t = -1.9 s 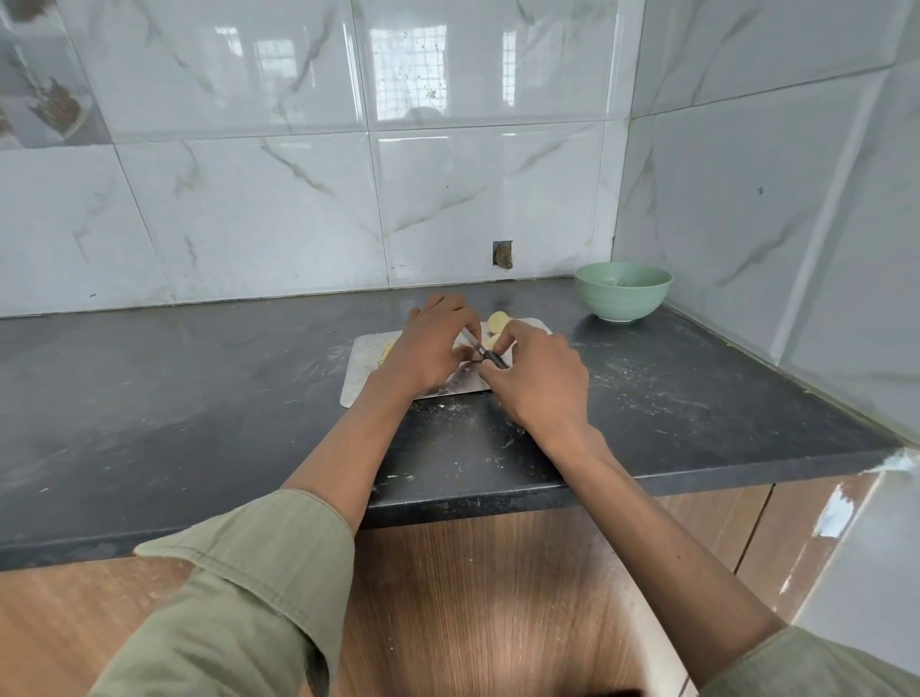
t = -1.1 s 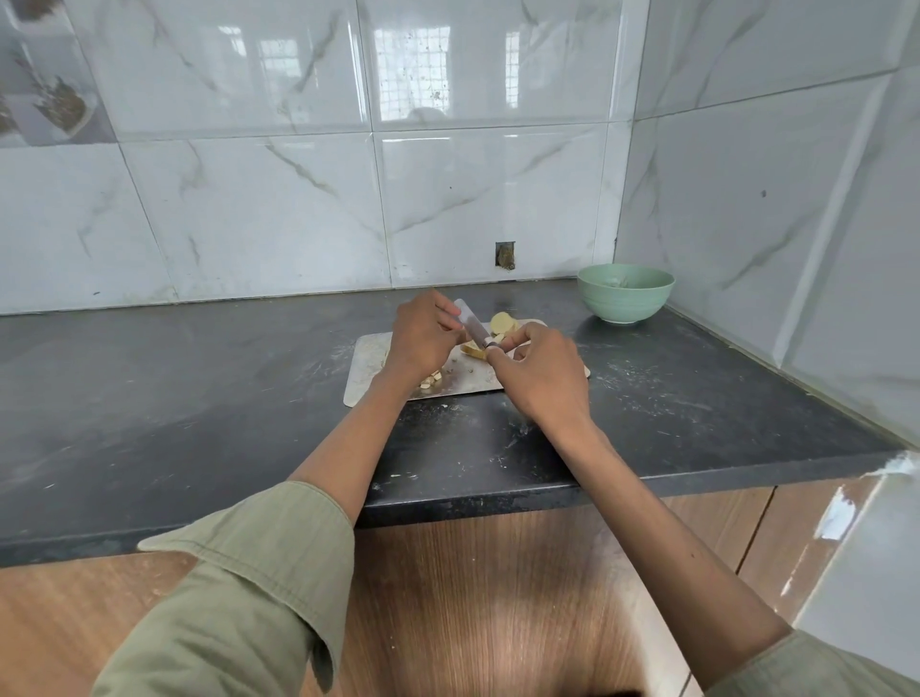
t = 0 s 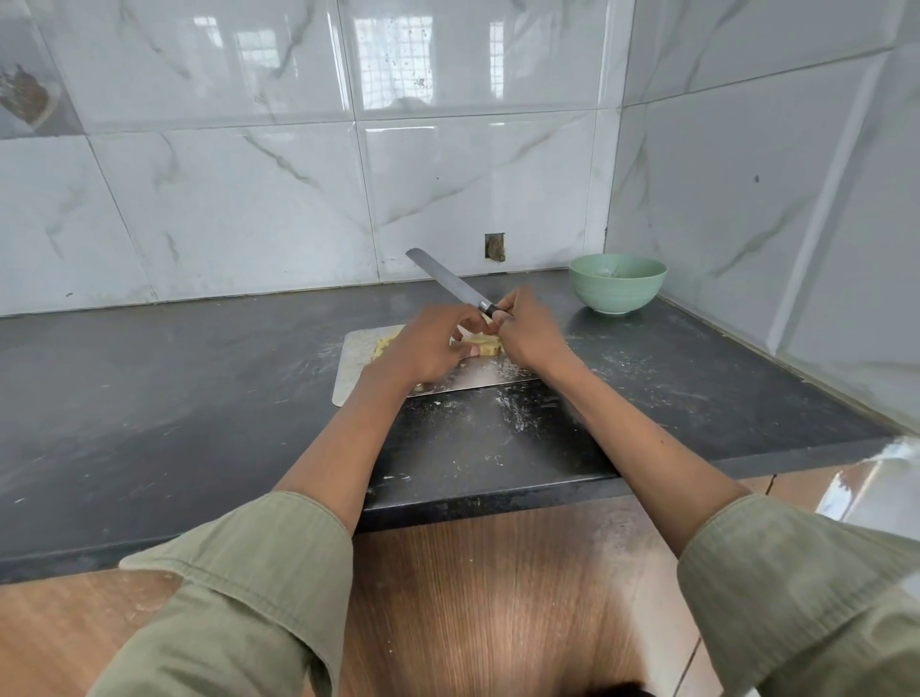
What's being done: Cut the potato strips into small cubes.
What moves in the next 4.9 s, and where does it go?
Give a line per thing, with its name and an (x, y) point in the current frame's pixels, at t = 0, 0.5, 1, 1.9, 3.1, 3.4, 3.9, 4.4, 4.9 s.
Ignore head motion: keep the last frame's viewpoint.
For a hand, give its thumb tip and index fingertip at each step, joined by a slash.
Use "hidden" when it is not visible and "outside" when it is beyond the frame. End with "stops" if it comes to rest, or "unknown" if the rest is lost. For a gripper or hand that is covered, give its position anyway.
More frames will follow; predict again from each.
black-handled kitchen knife: (466, 292) (483, 292) (479, 291) (474, 288) (490, 341) (496, 352) (490, 341) (488, 345) (484, 338)
right hand: (499, 314)/(501, 313) (512, 314)/(514, 314) (506, 314)/(508, 315) (499, 310)/(503, 313) (502, 347)/(511, 339) (498, 355)/(510, 348) (497, 355)/(502, 346) stops

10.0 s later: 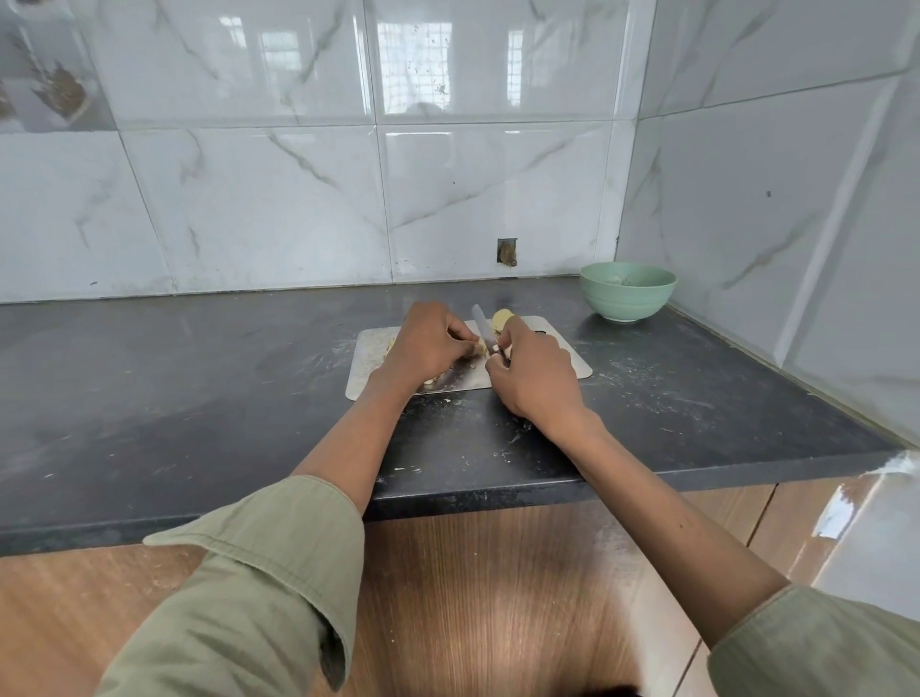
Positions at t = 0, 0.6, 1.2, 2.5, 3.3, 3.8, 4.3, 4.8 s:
right hand: (498, 355)/(505, 347) (491, 363)/(494, 356) (496, 352)/(505, 344) (492, 361)/(493, 358) (490, 358)/(492, 353) (485, 363)/(485, 355) (489, 357)/(496, 352) (491, 354)/(497, 347)

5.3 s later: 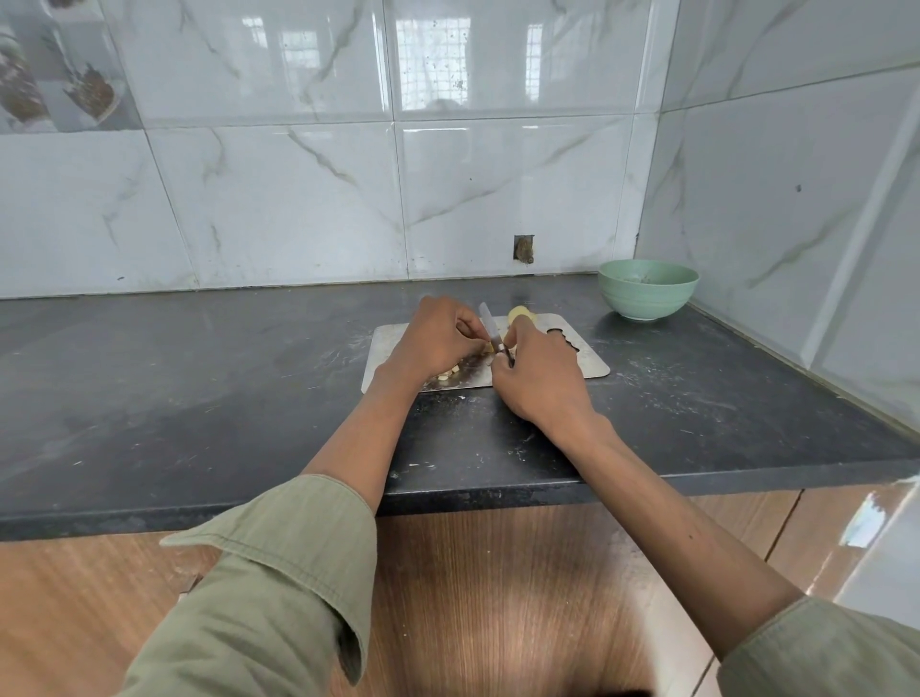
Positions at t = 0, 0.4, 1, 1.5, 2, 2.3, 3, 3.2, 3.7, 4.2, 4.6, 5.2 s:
left hand: (482, 351)/(482, 345) (483, 352)/(483, 345) (481, 352)/(481, 346) (475, 351)/(478, 342) (476, 351)/(477, 345) (477, 352)/(479, 345) (472, 348)/(478, 341) (474, 349)/(478, 342) (473, 351)/(475, 345) (473, 348)/(480, 342) (458, 344)/(476, 335) (471, 351)/(479, 342)
right hand: (505, 352)/(510, 346) (504, 357)/(504, 352) (499, 357)/(503, 350) (502, 351)/(509, 344) (498, 360)/(493, 352) (497, 360)/(496, 354) (502, 352)/(509, 347) (503, 351)/(509, 346) (498, 358)/(496, 352) (497, 353)/(503, 349) (500, 350)/(509, 343) (497, 354)/(500, 351)

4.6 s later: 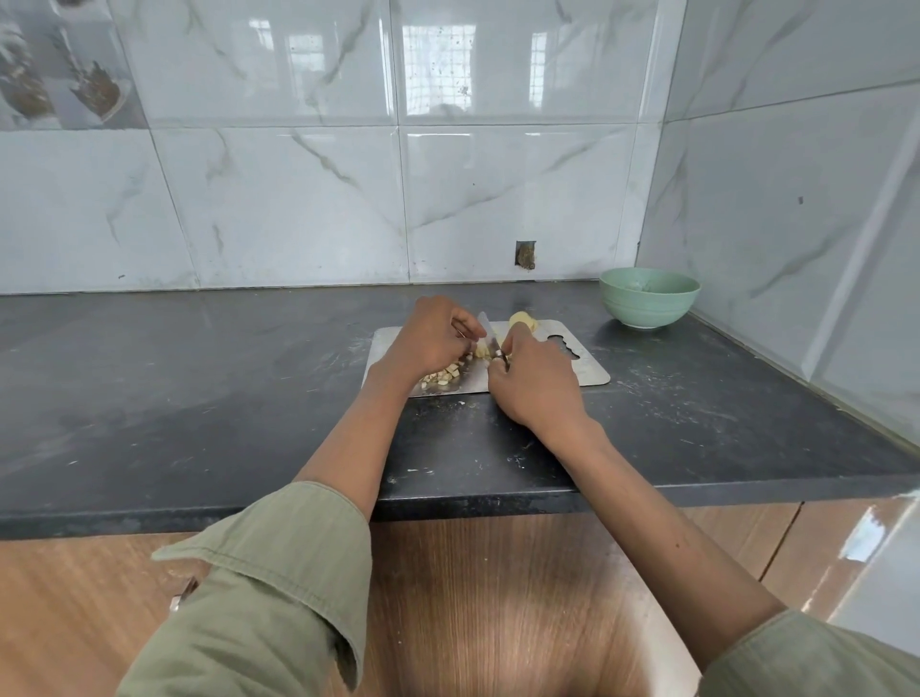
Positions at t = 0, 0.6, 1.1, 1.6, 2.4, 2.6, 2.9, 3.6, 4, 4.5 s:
black-handled kitchen knife: (493, 343) (488, 345) (485, 355) (488, 343) (482, 351) (482, 352) (489, 344) (480, 352) (490, 341) (523, 322)
left hand: (459, 349)/(477, 341) (471, 357)/(479, 347) (471, 357)/(476, 350) (466, 355)/(478, 344) (469, 357)/(468, 334) (470, 358)/(470, 336) (466, 357)/(471, 339) (463, 354)/(473, 340) (480, 349)/(494, 321) (517, 335)/(522, 319)
right hand: (501, 356)/(509, 349) (497, 360)/(501, 357) (496, 367)/(493, 359) (497, 358)/(506, 352) (493, 365)/(493, 360) (491, 365)/(494, 360) (496, 361)/(501, 355) (491, 364)/(491, 361) (494, 354)/(505, 345) (542, 326)/(545, 319)

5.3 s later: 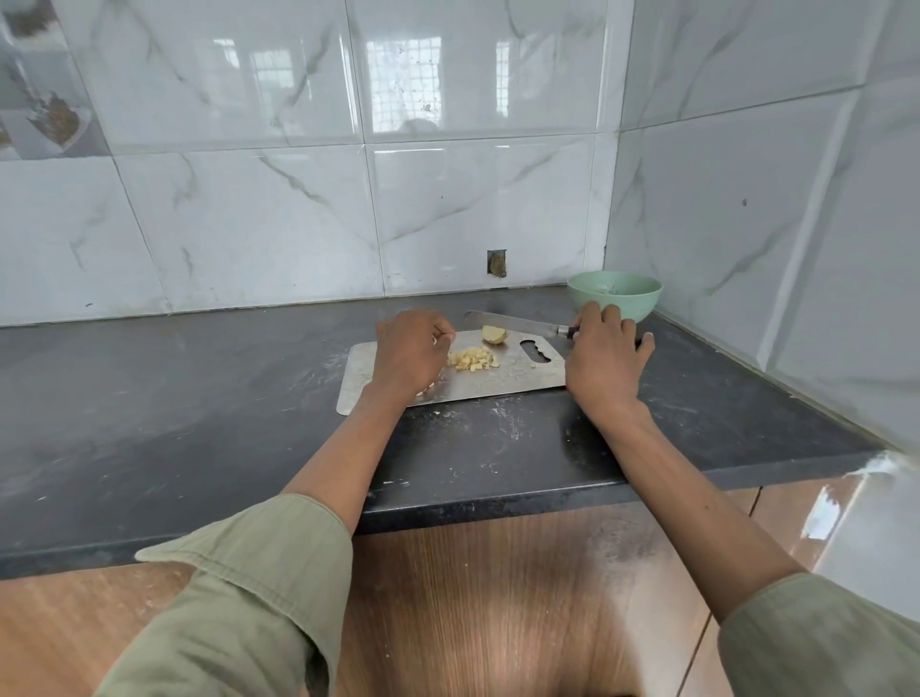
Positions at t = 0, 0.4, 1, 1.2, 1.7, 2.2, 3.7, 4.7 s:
black-handled kitchen knife: (539, 326) (521, 334) (499, 354) (485, 356) (442, 353) (450, 355) (509, 283) (515, 282)
bunch of potato strips: (473, 359) (473, 359) (473, 359) (460, 362) (435, 367) hidden hidden hidden
pile of diced potato: (424, 387) (424, 387) (402, 375) (406, 378) (410, 377) (423, 372) (401, 368) (401, 368)
left hand: (443, 334)/(450, 343) (458, 340)/(462, 344) (402, 299)/(417, 342) (414, 306)/(415, 357) (420, 320)/(419, 356) (428, 323)/(426, 347) (496, 338)/(501, 328) (487, 329)/(503, 331)
right hand: (592, 348)/(584, 329) (567, 360)/(567, 340) (524, 359)/(532, 361) (496, 367)/(506, 369) (455, 362)/(462, 361) (467, 364)/(474, 364) (531, 300)/(526, 308) (534, 289)/(532, 305)

